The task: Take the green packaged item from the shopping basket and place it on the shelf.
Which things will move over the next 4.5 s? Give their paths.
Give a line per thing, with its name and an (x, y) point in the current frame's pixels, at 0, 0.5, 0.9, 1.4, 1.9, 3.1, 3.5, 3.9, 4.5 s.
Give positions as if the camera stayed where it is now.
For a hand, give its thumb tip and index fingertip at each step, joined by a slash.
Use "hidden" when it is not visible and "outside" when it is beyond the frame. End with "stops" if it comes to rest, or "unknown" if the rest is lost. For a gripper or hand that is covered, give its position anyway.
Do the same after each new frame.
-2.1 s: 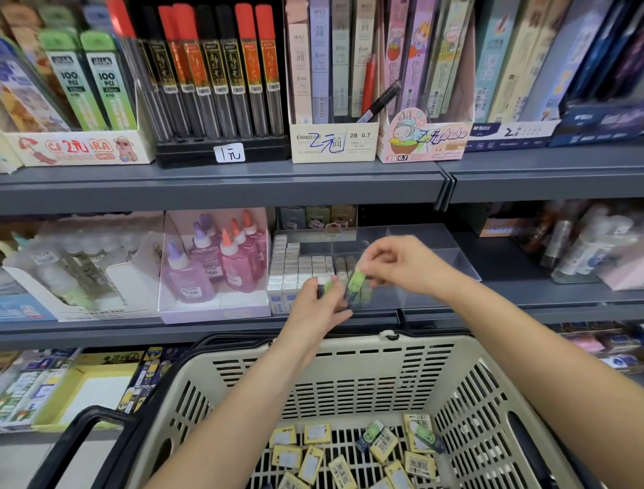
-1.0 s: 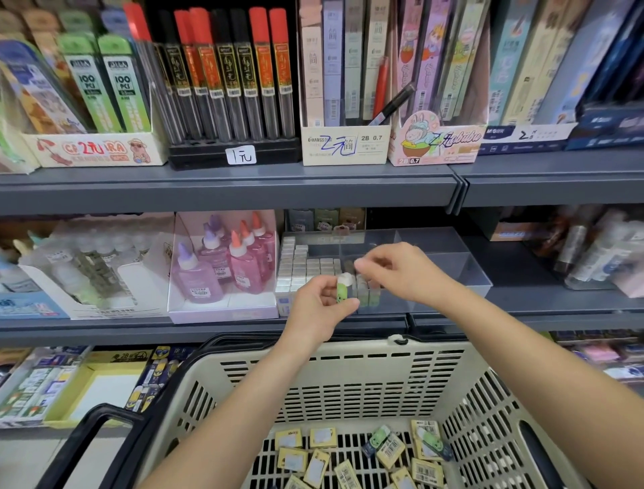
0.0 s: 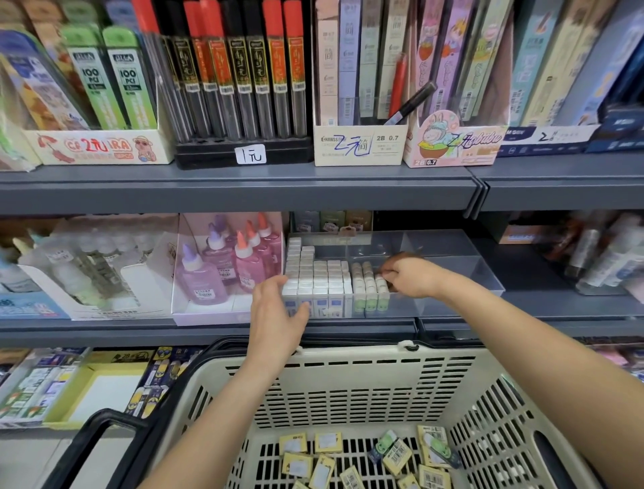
bunch of green and navy erasers: hidden hidden hidden hidden (281, 488) (286, 475) (271, 457) (277, 462) (276, 463)
left hand: (305, 301)/(286, 274) (286, 404)/(284, 382) (247, 460)/(249, 436) (251, 473)/(254, 448) outside/(264, 444) (299, 465)/(300, 457) (287, 436)/(280, 439) (293, 440)/(286, 446) (300, 448)/(288, 448)
right hand: (385, 270)/(379, 269) (359, 354)/(351, 350) outside/(247, 488) outside outside/(286, 487) (290, 467)/(297, 452) outside outside outside

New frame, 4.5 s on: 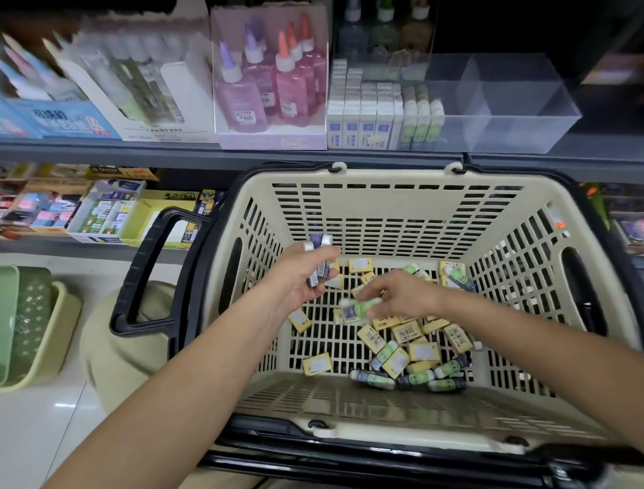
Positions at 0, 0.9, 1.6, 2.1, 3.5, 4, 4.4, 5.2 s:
bunch of green and navy erasers: (319, 259) (366, 193) (358, 124) (372, 122) (371, 123) (371, 124) (391, 117) (391, 127)
green and navy eraser: (362, 308) (419, 187) (436, 100) (437, 98) hidden hidden hidden hidden
green and navy eraser: hidden (382, 190) (372, 120) (387, 120) (444, 75) (439, 95) hidden hidden
green and navy eraser: hidden hidden hidden hidden hidden hidden (405, 112) (452, 123)
left hand: (340, 250)/(330, 249) (385, 183)/(375, 176) (374, 120)/(366, 109) (389, 114)/(379, 105) (393, 115)/(388, 113) (393, 117)/(388, 115) (411, 122)/(413, 112) (409, 127)/(413, 126)
right hand: (363, 316)/(355, 301) (434, 182)/(433, 169) (439, 89)/(431, 94) (446, 83)/(440, 96) (447, 67)/(445, 66) (446, 93)/(444, 105) (423, 80)/(419, 91) (451, 107)/(452, 110)

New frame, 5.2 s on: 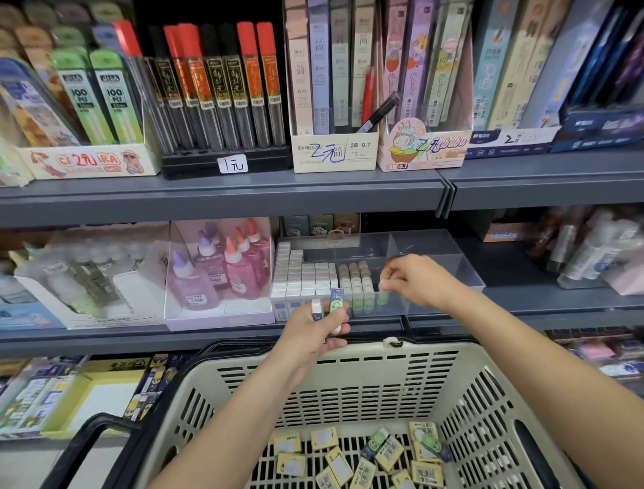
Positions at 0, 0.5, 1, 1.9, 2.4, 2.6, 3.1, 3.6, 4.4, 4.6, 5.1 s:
bunch of green and navy erasers: (328, 309) (333, 308) (335, 300) (340, 306) (348, 303) (367, 293) (379, 274) (379, 275) hidden hidden hidden
green and navy eraser: (336, 303) (342, 303) (370, 303) (377, 281) (379, 282) hidden hidden hidden hidden hidden hidden
left hand: (343, 308)/(348, 305) (349, 306)/(350, 303) (368, 304)/(361, 299) (340, 308)/(340, 292) (350, 303)/(348, 290) (367, 299)/(363, 285) (295, 299)/(289, 281) (295, 302)/(290, 286) (356, 459)/(351, 442) outside/(354, 473) (353, 475)/(341, 459)
right hand: (379, 283)/(380, 285) (384, 272)/(370, 267) (376, 310)/(375, 301) (380, 275)/(378, 276) (374, 264)/(374, 268) (362, 287)/(360, 288) (376, 269)/(372, 272) (383, 270)/(383, 284) (389, 475)/(391, 476) (399, 453)/(381, 436) (366, 461)/(368, 450)

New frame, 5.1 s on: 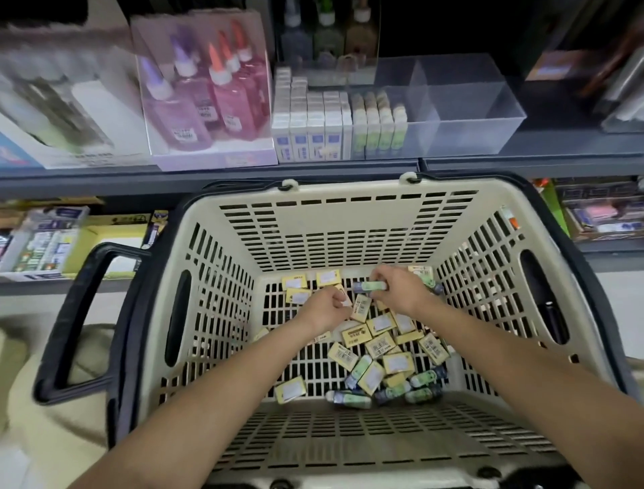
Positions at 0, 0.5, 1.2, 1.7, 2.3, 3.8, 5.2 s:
bunch of green and navy erasers: (369, 286) (314, 323) (313, 329) (310, 329) (324, 325) (316, 311) (323, 312)
left hand: (355, 303)/(344, 293) (324, 328)/(318, 312) (324, 335)/(332, 324) (320, 331)/(328, 321) (330, 310)/(335, 312) (337, 297)/(331, 296) (347, 302)/(342, 297)
right hand: (366, 294)/(369, 285) (347, 389)/(346, 381) (343, 402)/(340, 393) (352, 404)/(339, 391) (329, 328)/(321, 316) (359, 369)/(343, 358) (437, 287)/(431, 280)

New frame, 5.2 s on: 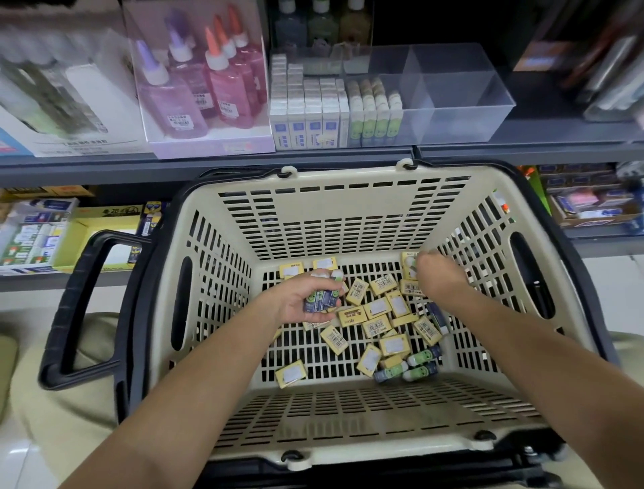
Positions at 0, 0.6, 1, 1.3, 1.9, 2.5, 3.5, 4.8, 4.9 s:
bunch of green and navy erasers: (322, 297) (339, 228) (326, 114) (317, 119) (346, 104) (326, 112) (324, 114) (329, 115) (337, 114)
green and navy eraser: hidden (369, 218) (429, 56) (393, 89) hidden hidden hidden hidden hidden
green and navy eraser: hidden hidden (337, 106) (329, 112) (373, 94) (407, 46) (393, 83) (395, 82) hidden
left hand: (345, 288)/(339, 283) (358, 221)/(354, 209) (342, 104)/(317, 91) (333, 107)/(309, 99) (373, 106)/(368, 94) (344, 108)/(345, 92) (346, 109)/(347, 98) (356, 112)/(357, 96) (360, 118)/(366, 99)
right hand: (430, 272)/(424, 265) (361, 220)/(372, 203) (416, 63)/(427, 54) (391, 81)/(388, 86) (371, 84)/(372, 90) (415, 37)/(411, 37) (398, 69)/(387, 80) (396, 71)/(387, 78) (377, 67)/(369, 71)

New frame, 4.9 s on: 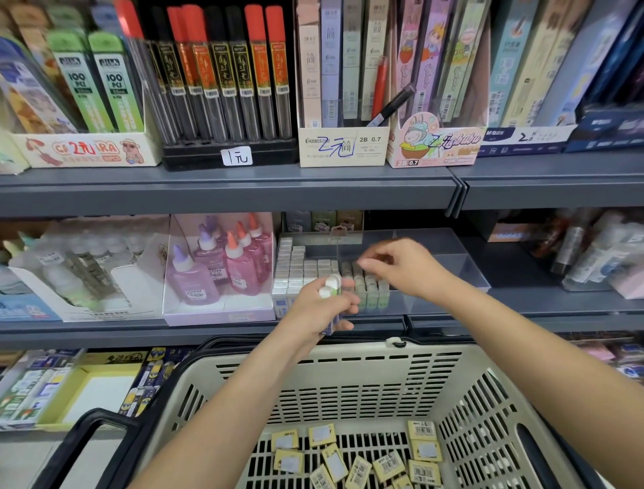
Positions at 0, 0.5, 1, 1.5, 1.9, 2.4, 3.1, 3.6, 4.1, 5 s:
bunch of green and navy erasers: (330, 296) (334, 293) (343, 304) (348, 299) (350, 301) (352, 300) (337, 284) (346, 300) (364, 293) (395, 267)
green and navy eraser: hidden (397, 264) (393, 294) stops
green and navy eraser: hidden hidden (351, 295) (357, 291) (359, 293) (362, 292) (405, 260) (392, 281) stops
left hand: (350, 300)/(355, 284) (356, 284)/(354, 289) (362, 298)/(363, 293) (364, 296)/(369, 289) (367, 296)/(371, 289) (370, 295)/(373, 288) (354, 270)/(358, 276) (352, 287)/(354, 289) (366, 296)/(365, 281) (354, 273)/(354, 262)
right hand: (362, 260)/(357, 260) (403, 252)/(397, 246) (395, 278)/(386, 284) (387, 283)/(406, 294) (394, 283)/(400, 298) (392, 279)/(405, 295) (409, 247)/(409, 248) (390, 275)/(391, 279) (397, 274)/(392, 280) (402, 261)/(390, 261)

